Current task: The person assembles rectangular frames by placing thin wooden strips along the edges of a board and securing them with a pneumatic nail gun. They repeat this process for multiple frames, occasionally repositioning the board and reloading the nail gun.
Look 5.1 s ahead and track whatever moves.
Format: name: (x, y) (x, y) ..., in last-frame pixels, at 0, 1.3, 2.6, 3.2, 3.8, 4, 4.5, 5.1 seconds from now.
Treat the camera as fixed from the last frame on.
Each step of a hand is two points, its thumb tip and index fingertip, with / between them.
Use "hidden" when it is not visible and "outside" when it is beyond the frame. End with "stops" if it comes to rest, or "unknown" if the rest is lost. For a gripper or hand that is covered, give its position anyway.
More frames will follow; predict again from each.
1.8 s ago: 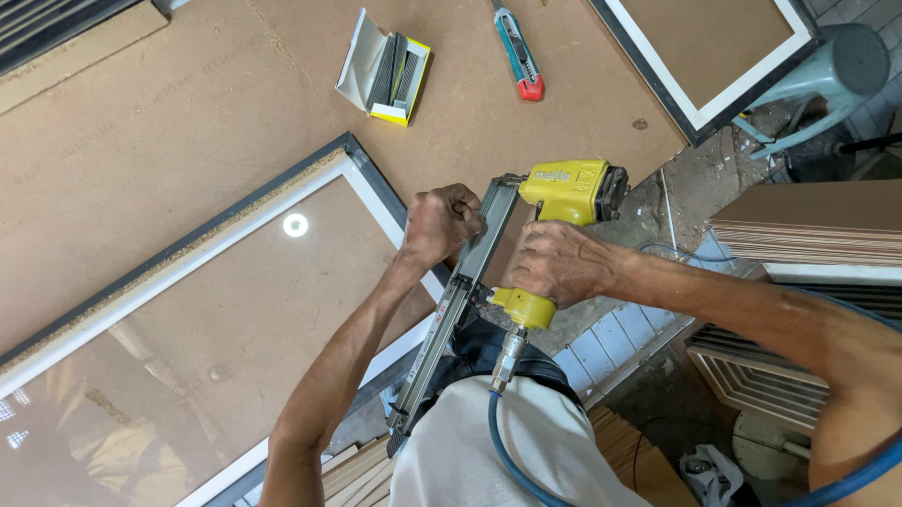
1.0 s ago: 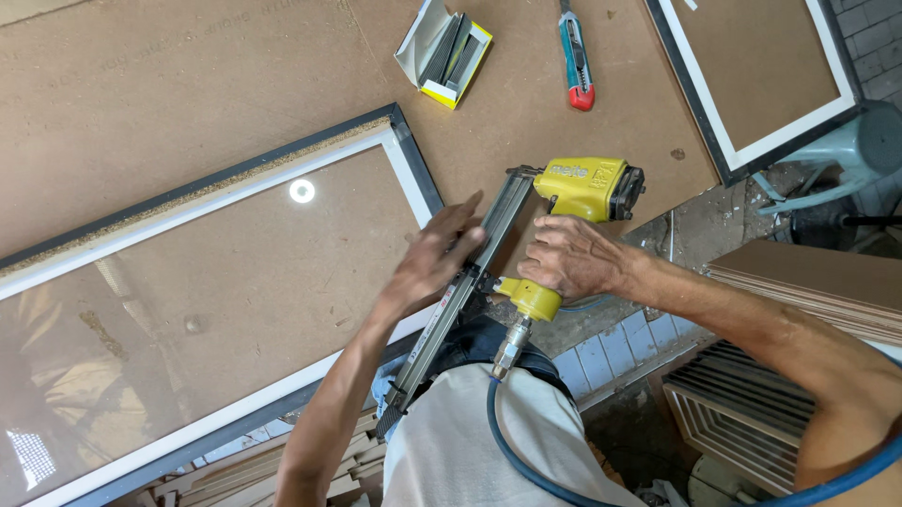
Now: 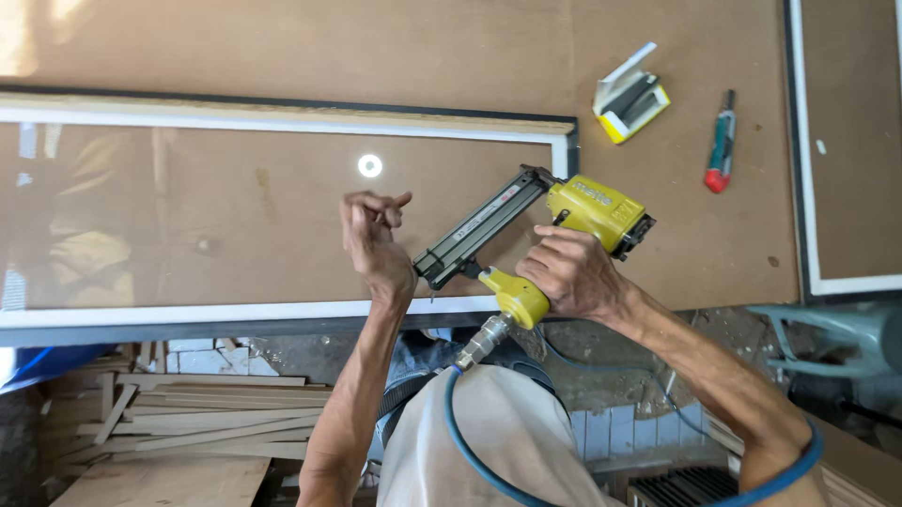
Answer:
yellow pneumatic nail gun: (561, 232) outside outside outside outside outside (239, 215) (660, 271)
long black and white glazed frame: (240, 223) (240, 223) (240, 223) (240, 223) (240, 223) (240, 223) (326, 227) (273, 232)
short wooden strip: hidden (26, 194) (92, 212) (79, 206) (76, 194) (78, 192) outside hidden
left hand: (350, 213)/(385, 205) (10, 212)/outside (7, 229)/outside (5, 274)/outside (32, 275)/outside (33, 275)/outside outside outside
right hand: (525, 292)/(528, 277) (114, 157)/(104, 140) (33, 144)/(32, 138) (57, 220)/(45, 206) (41, 240)/(40, 229) (47, 242)/(47, 231) (298, 230)/(299, 219) (717, 278)/(715, 284)

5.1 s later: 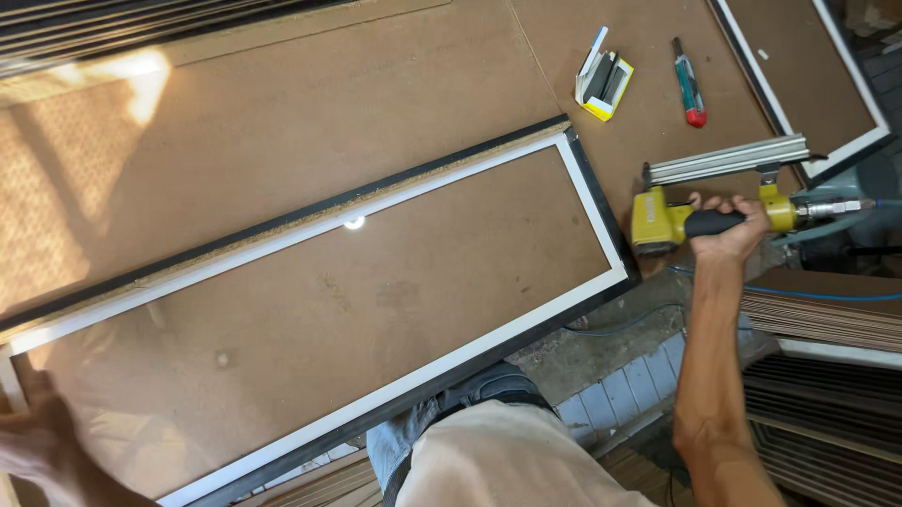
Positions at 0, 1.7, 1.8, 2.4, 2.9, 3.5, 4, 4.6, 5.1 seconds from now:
yellow pneumatic nail gun: (691, 211) (675, 184) (675, 184) (675, 184) (675, 184) (675, 184) (675, 184) (681, 179) (657, 161)
long black and white glazed frame: (317, 321) (211, 207) (247, 248) (317, 302) (325, 294) (337, 301) stops
long thin wooden strip: (211, 46) (211, 46) (211, 46) (211, 46) (211, 46) (211, 46) (228, 30) (252, 84) (277, 103)
right hand: (741, 198)/(740, 203) (656, 70)/(639, 34) (549, 270)/(542, 243) (481, 346)/(479, 351) (629, 223)/(634, 206) (519, 143)/(531, 126) (726, 224)/(724, 227) (717, 182)/(725, 178) (668, 174)/(685, 161)

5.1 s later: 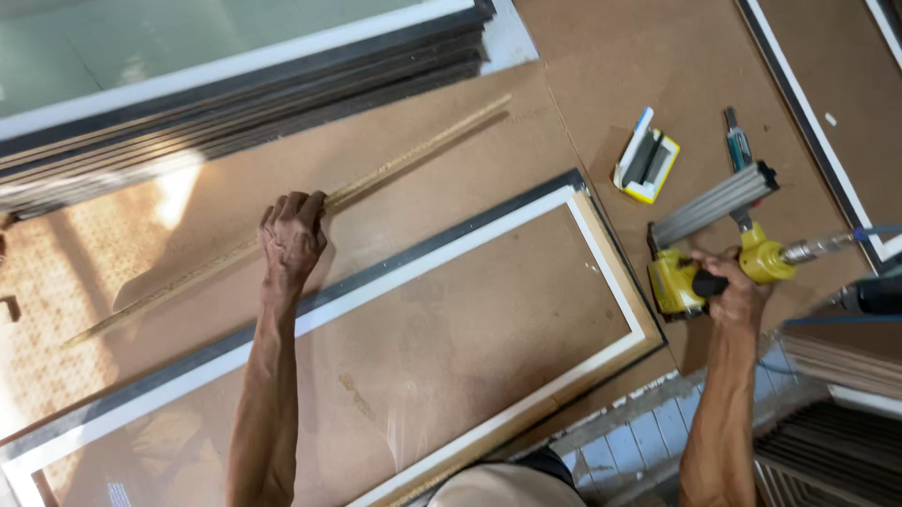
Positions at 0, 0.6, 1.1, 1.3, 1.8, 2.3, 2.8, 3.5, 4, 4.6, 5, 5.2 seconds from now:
yellow pneumatic nail gun: (702, 268) (703, 270) (701, 270) (700, 268) (697, 265) (589, 250) (585, 248) (529, 279) (495, 289) (481, 316) (404, 343) (363, 360)
long thin wooden strip: (299, 215) (367, 293) (374, 294) (375, 285) (374, 288) (353, 292) (353, 294) (351, 295) (352, 295) (358, 290) stops
left hand: (323, 210)/(323, 197) (390, 283)/(389, 271) (400, 267)/(405, 258) (430, 254)/(438, 243) (468, 237)/(473, 229) (470, 235)/(476, 224) (471, 236)/(476, 228) (455, 247)/(462, 238) (419, 261)/(425, 253) (416, 261)/(422, 253) (342, 306)/(338, 292) (324, 311)/(327, 303)
right hand: (714, 259)/(733, 246) (707, 253)/(724, 249) (708, 260)/(722, 251) (710, 260)/(724, 251) (708, 274)/(721, 267) (600, 249)/(609, 246) (602, 242)/(609, 242) (552, 279)/(558, 272) (528, 285)/(537, 278) (511, 312)/(518, 305) (445, 325)/(450, 322) (422, 337)/(429, 328)

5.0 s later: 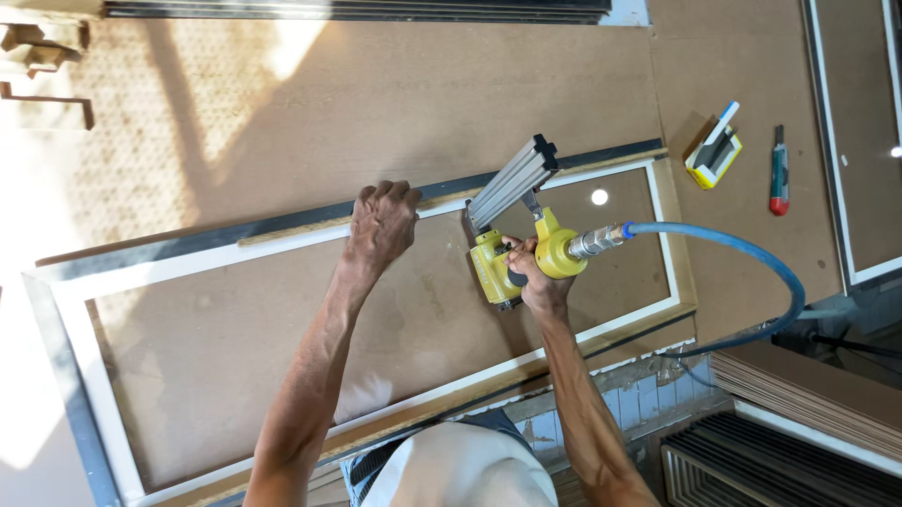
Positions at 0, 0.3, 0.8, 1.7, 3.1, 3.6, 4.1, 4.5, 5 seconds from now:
yellow pneumatic nail gun: (516, 248) (492, 255) (497, 266) (382, 284) (390, 279) (384, 285) (385, 286) (379, 281) (335, 299)
long thin wooden strip: (458, 197) (472, 198) (479, 207) (498, 189) stops
short wooden strip: (45, 113) (45, 113) (45, 113) (45, 113) (24, 115) (60, 125) (183, 247) stops
left hand: (415, 216)/(415, 200) (398, 215)/(403, 208) (395, 217)/(400, 214) (298, 239)/(313, 225) (53, 98)/(47, 65) (100, 123)/(112, 92) (212, 253)/(227, 245) (222, 250)/(229, 234) (227, 252)/(237, 233)
right hand: (519, 252)/(526, 251) (497, 259)/(507, 251) (504, 273)/(516, 265) (389, 287)/(397, 279) (399, 286)/(407, 279) (393, 290)/(404, 277) (391, 291)/(397, 285) (381, 286)/(393, 274) (340, 306)/(349, 299)

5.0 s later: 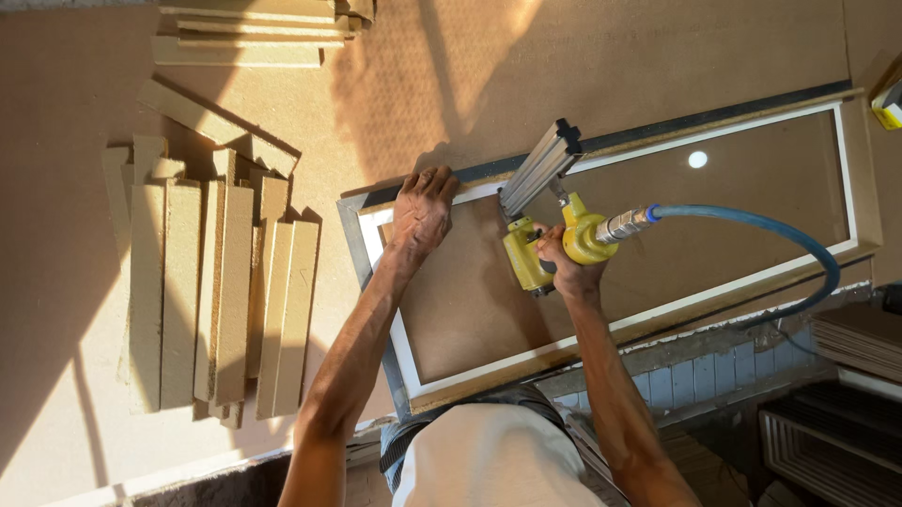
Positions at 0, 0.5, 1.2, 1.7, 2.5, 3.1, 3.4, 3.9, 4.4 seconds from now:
yellow pneumatic nail gun: (544, 237) (528, 242) (491, 254) (470, 255) (577, 273) (747, 239) (736, 206) (721, 202) (675, 224)
short wooden strip: (426, 193) (428, 198) (410, 199) (403, 199) (419, 195) (445, 202) stops
short wooden strip: (296, 318) (296, 318) (296, 318) (296, 318) (296, 318) (296, 318) (296, 318) (296, 318) (319, 314)
left hand: (442, 198)/(452, 182) (461, 199)/(463, 185) (408, 208)/(420, 194) (401, 209)/(408, 195) (462, 193)/(463, 181) (629, 141)/(585, 140) (634, 145)/(594, 159) (328, 236)/(326, 229) (302, 312)/(294, 306)
right hand: (548, 243)/(559, 236) (531, 252)/(543, 244) (488, 263)/(496, 264) (473, 263)/(480, 265) (594, 279)/(604, 269) (764, 258)/(777, 239) (755, 212)/(767, 207) (744, 200)/(756, 191) (703, 225)/(710, 217)

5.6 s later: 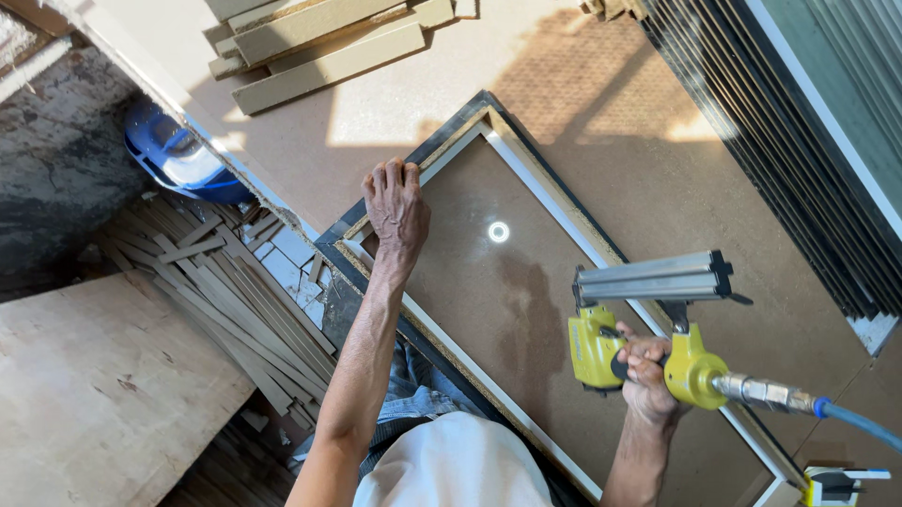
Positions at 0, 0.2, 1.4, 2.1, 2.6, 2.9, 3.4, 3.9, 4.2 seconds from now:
yellow pneumatic nail gun: (630, 341) (601, 262) (530, 181) (471, 236) (466, 234) (471, 237) (620, 394) outside outside
short wooden strip: (416, 172) (417, 172) (421, 178) (408, 184) (411, 183) (415, 181) (392, 168) hidden hidden
left hand: (404, 189)/(410, 169) (411, 188)/(414, 171) (409, 199)/(415, 178) (388, 229)/(384, 206) (393, 227)/(387, 206) (388, 231)/(386, 207) (408, 159)/(409, 150) (512, 158)/(514, 133) (620, 276)/(608, 257)
right hand: (641, 361)/(651, 352) (605, 283)/(618, 275) (532, 198)/(540, 196) (472, 252)/(486, 259) (473, 251)/(483, 251) (479, 257)/(491, 259) (618, 410)/(633, 406) outside outside

